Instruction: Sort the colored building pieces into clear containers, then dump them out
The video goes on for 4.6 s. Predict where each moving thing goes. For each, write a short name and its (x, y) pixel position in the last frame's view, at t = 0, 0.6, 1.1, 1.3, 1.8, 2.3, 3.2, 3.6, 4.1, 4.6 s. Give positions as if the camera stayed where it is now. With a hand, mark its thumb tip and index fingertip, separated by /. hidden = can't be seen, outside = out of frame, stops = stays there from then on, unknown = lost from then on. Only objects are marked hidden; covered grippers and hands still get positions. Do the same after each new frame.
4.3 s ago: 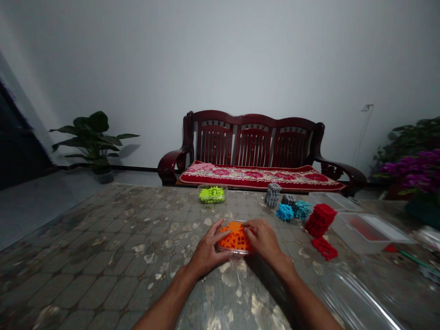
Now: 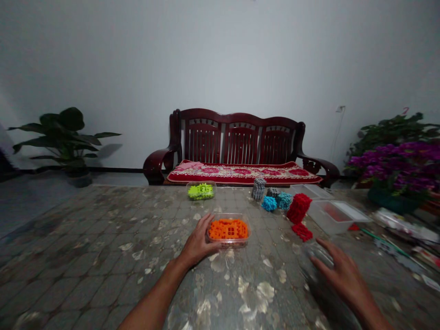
clear container of orange pieces: (228, 230) (228, 230) (229, 227) (232, 220) (237, 210) (235, 209) (234, 208) (236, 202) (231, 192) (231, 189)
left hand: (221, 242)/(215, 217) (218, 240)/(214, 217) (216, 239)/(215, 216) (214, 237)/(213, 215) (212, 238)/(214, 218) (212, 240)/(216, 220) (213, 239)/(217, 222) (213, 240)/(218, 226) stops
right hand: (313, 256)/(314, 241) (246, 242)/(243, 241) (244, 236)/(245, 238) (247, 228)/(246, 231) (248, 208)/(246, 207) (240, 201)/(239, 203) (237, 216)/(237, 216) (239, 209)/(239, 210) (237, 197)/(234, 196) (238, 198)/(234, 195)

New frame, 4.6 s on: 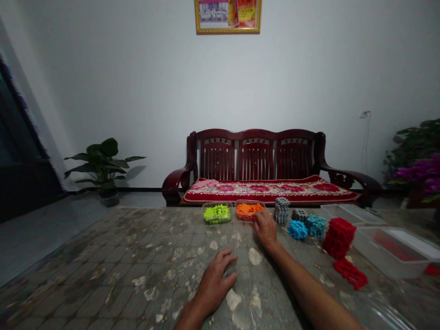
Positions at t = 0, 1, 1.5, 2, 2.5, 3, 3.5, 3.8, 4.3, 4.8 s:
empty clear plastic container: hidden outside outside outside outside outside outside (437, 304) (284, 287) (283, 286)
left hand: (232, 278)/(238, 262) (235, 270)/(233, 254) unknown
right hand: (258, 222)/(253, 218) (267, 261)/(265, 251) (270, 266)/(268, 256) (272, 271)/(266, 264) (328, 268)/(317, 255) (413, 310)/(406, 296) outside/(422, 306) (432, 329)/(407, 297) (289, 320)/(273, 307) (282, 319)/(271, 302)

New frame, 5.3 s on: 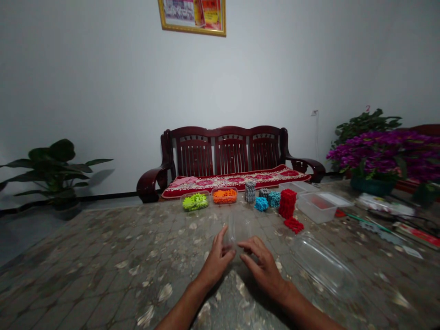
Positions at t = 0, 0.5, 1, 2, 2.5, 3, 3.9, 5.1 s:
empty clear plastic container: (243, 233) (239, 229) (232, 231) (220, 234) (222, 234) (222, 233) (222, 234) (225, 233)
empty clear plastic container: hidden (247, 229) (255, 233) (294, 246) (302, 254) (331, 254) (304, 240) (346, 247)
left hand: (233, 250)/(226, 228) (228, 239)/(223, 227) unknown
right hand: (243, 255)/(237, 249) (246, 255)/(239, 251) (263, 248)/(254, 245) (291, 271)/(287, 273) (318, 278)/(315, 267) (342, 274)/(332, 267) (291, 261)/(287, 247) (312, 241)/(301, 228)

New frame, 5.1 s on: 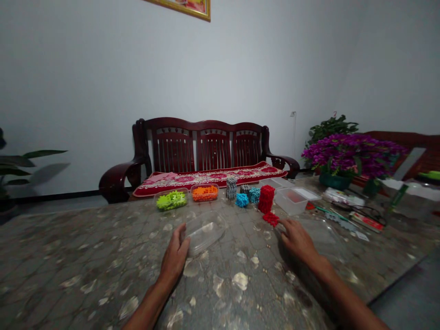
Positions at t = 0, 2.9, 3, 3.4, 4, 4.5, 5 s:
right hand: (286, 234)/(277, 223) (261, 202)/(272, 190) (261, 202)/(272, 190) (260, 203)/(272, 190) (268, 200)/(281, 191) (241, 206)/(245, 189) (237, 205)/(245, 193)

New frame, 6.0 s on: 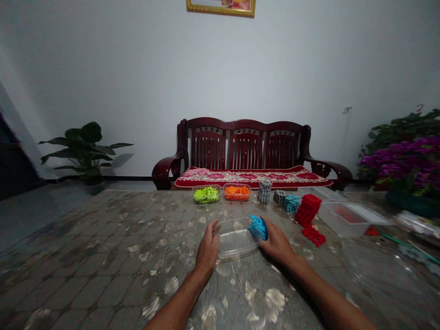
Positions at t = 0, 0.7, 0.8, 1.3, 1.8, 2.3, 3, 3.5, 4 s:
empty clear plastic container: (236, 238) (225, 240) (225, 240) (227, 238) (226, 237) (226, 236) (225, 236) (220, 234) (219, 235)
left hand: (218, 234)/(217, 221) (206, 229)/(207, 218) (210, 229)/(209, 217) (220, 248)/(219, 221) (221, 249)/(222, 224) (219, 248)/(221, 225) (220, 248)/(220, 226) (216, 243)/(217, 225) (215, 242)/(216, 225)
right hand: (260, 237)/(259, 216) (261, 240)/(262, 218) (261, 239)/(262, 219) (260, 237)/(259, 223) (263, 233)/(260, 221) (263, 249)/(269, 215) (264, 241)/(267, 217) (257, 241)/(261, 217) (255, 236)/(262, 214)

